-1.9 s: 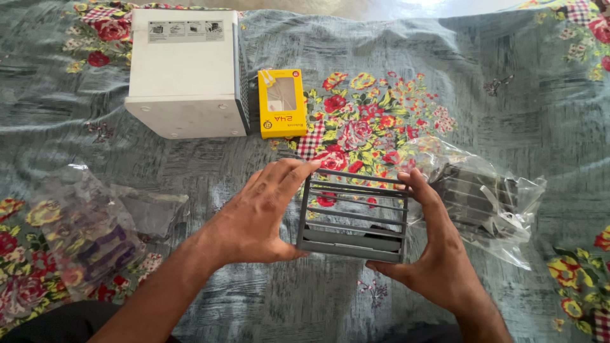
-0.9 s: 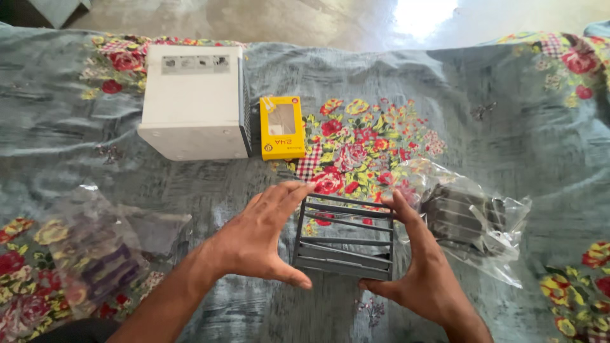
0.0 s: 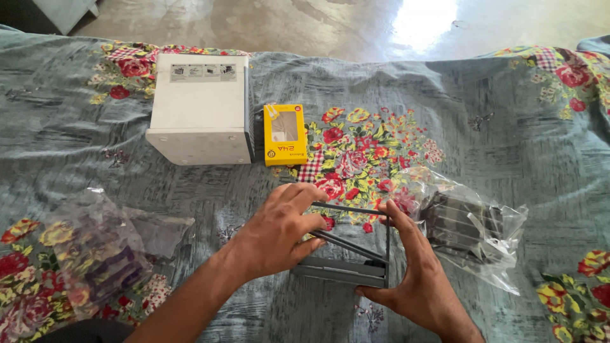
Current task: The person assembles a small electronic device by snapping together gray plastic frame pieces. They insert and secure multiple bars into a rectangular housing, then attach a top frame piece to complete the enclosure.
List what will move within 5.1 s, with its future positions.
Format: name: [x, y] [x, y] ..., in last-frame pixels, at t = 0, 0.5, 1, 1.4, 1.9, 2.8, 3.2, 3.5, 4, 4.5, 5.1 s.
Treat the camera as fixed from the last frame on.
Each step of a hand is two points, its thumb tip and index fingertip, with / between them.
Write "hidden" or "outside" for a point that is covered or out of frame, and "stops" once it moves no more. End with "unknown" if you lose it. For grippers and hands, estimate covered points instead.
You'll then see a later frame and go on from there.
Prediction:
gray rectangular plastic frame: [343, 245] [344, 246] [347, 242] [371, 228] [362, 232] [335, 265] [324, 338] outside [336, 268] [331, 227] [330, 234]
gray plastic slat: [347, 244] [349, 246] [304, 160] [298, 232] [303, 227] [293, 240] [287, 250] outside [335, 252] [325, 224] [327, 231]
gray plastic slat: hidden hidden [295, 154] hidden hidden [247, 214] stops
left hand: [319, 248]/[317, 231] [321, 245]/[321, 231] [287, 188]/[291, 187] [282, 244]/[278, 227] [287, 241]/[286, 226] [282, 229]/[284, 224] [253, 272]/[265, 269] outside [313, 249]/[309, 243] [314, 219]/[311, 213] [320, 226]/[318, 223]
right hand: [360, 293]/[389, 196] [359, 293]/[388, 196] [364, 291]/[401, 195] [382, 276]/[435, 189] [371, 277]/[415, 193] [353, 309]/[376, 218] outside/[400, 291] outside [359, 324]/[382, 229] [349, 274]/[360, 194] [343, 246]/[343, 227]

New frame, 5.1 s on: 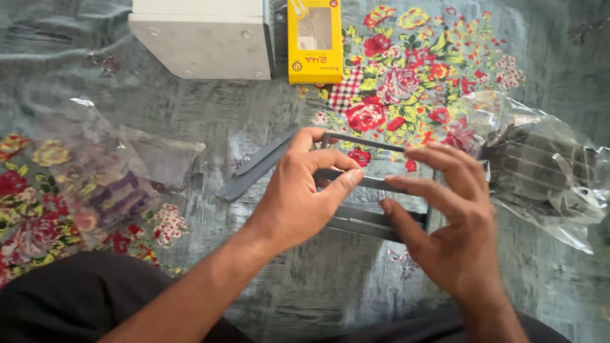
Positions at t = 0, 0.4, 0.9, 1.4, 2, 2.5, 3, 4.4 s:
gray rectangular plastic frame: [370, 187] [376, 198] [364, 196] [388, 170] [398, 154] [385, 153] [390, 159] [387, 177]
gray plastic slat: [367, 182] [378, 192] [391, 202] [406, 204] [454, 189] [413, 201] [438, 197] [385, 186]
left hand: [357, 175]/[354, 170] [345, 157]/[354, 151] [316, 151]/[319, 131] [322, 146]/[326, 128] [328, 154]/[331, 136] [327, 155]/[333, 136] [332, 158]/[339, 137] [337, 153]/[346, 135]
right hand: [386, 203]/[390, 178] [393, 200]/[394, 187] [409, 208]/[412, 193] [414, 211]/[425, 196] [451, 183]/[464, 176] [435, 192]/[476, 153] [469, 184]/[458, 163] [418, 186]/[402, 173]

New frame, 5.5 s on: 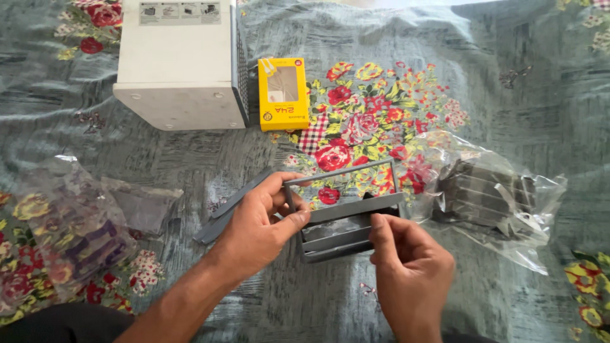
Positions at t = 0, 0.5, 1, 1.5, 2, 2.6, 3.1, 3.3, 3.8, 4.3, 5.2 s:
gray rectangular plastic frame: [347, 210] [345, 223] [342, 231] [344, 236] [335, 233] [353, 237] [352, 234] stops
gray plastic slat: [353, 208] [347, 223] [346, 219] [338, 232] [336, 233] [338, 228] [338, 231] [337, 231] [335, 232] stops
left hand: [307, 215]/[306, 185] [307, 219]/[301, 199] [307, 212]/[306, 213] [318, 220]/[314, 194] [324, 183]/[341, 157] [334, 179]/[338, 161] stops
right hand: [380, 219]/[377, 221] [381, 207]/[365, 217] [378, 202]/[363, 214] [354, 200]/[346, 208] [345, 197]/[341, 202] [350, 196]/[346, 186] [345, 194]/[340, 188] [346, 194]/[339, 180] [343, 194]/[340, 184] stops

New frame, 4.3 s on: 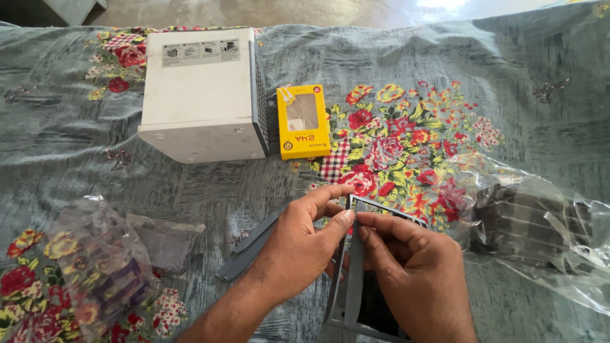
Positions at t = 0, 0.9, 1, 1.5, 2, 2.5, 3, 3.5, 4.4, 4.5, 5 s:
gray rectangular plastic frame: [370, 272] [370, 272] [370, 272] [369, 271] [369, 272] [369, 272] [366, 274] [366, 275] [373, 256] stops
gray plastic slat: [356, 269] [353, 269] [353, 269] [351, 269] [351, 269] [351, 269] [349, 269] [351, 270] [391, 256] stops
left hand: [351, 214]/[353, 189] [350, 216]/[352, 190] [349, 216]/[352, 190] [347, 216]/[352, 191] [347, 216]/[352, 193] [347, 217]/[352, 195] [348, 219]/[355, 198] [349, 220]/[356, 201] [326, 199]/[332, 188] stops
right hand: [362, 226]/[360, 213] [360, 228]/[358, 215] [361, 227]/[359, 215] [360, 229]/[355, 216] [359, 229]/[358, 217] [360, 229]/[359, 218] [362, 232]/[357, 222] [363, 233]/[360, 228] [404, 221]/[392, 208] stops

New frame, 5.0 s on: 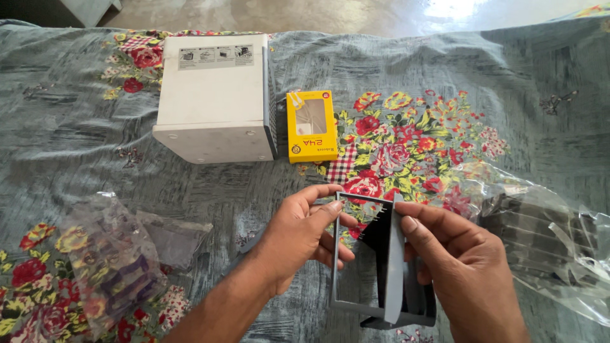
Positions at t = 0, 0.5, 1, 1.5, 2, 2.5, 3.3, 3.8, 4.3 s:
gray rectangular plastic frame: [379, 259] [382, 264] [372, 273] [371, 274] [375, 273] [374, 274] [359, 285] stops
gray plastic slat: [396, 259] [382, 255] [362, 260] [361, 271] [363, 272] [369, 274] [374, 285] stops
left hand: [337, 201]/[341, 192] [343, 207]/[350, 194] [348, 223]/[355, 201] [345, 217]/[349, 198] [351, 214]/[358, 202] [352, 211]/[356, 202] [345, 212]/[350, 216] stops
right hand: [408, 224]/[397, 211] [396, 228]/[385, 218] [377, 238]/[371, 226] [369, 247]/[371, 235] [373, 246]/[371, 234] [376, 243]/[370, 235] [379, 257]/[374, 251] [377, 250]/[371, 249] [378, 255]/[372, 249]

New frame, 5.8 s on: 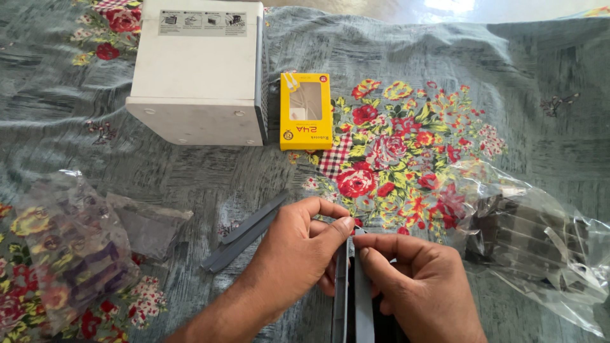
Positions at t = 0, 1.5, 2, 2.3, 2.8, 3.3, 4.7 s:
gray rectangular plastic frame: [349, 293] [356, 282] [351, 282] [352, 285] [334, 301] [334, 301] [342, 285]
gray plastic slat: [363, 291] [414, 262] [381, 269] [392, 277] [399, 285] [385, 292] [429, 229]
left hand: [349, 221]/[350, 223] [347, 219]/[348, 224] [344, 218]/[348, 222] [342, 215]/[344, 220] [335, 223]/[335, 231] [327, 223]/[335, 233] [333, 233]/[324, 277]
right hand: [363, 248]/[359, 245] [418, 253]/[405, 231] [385, 266]/[385, 224] [391, 250]/[392, 222] [387, 251]/[382, 227] [379, 263]/[360, 260] [399, 245]/[390, 231]

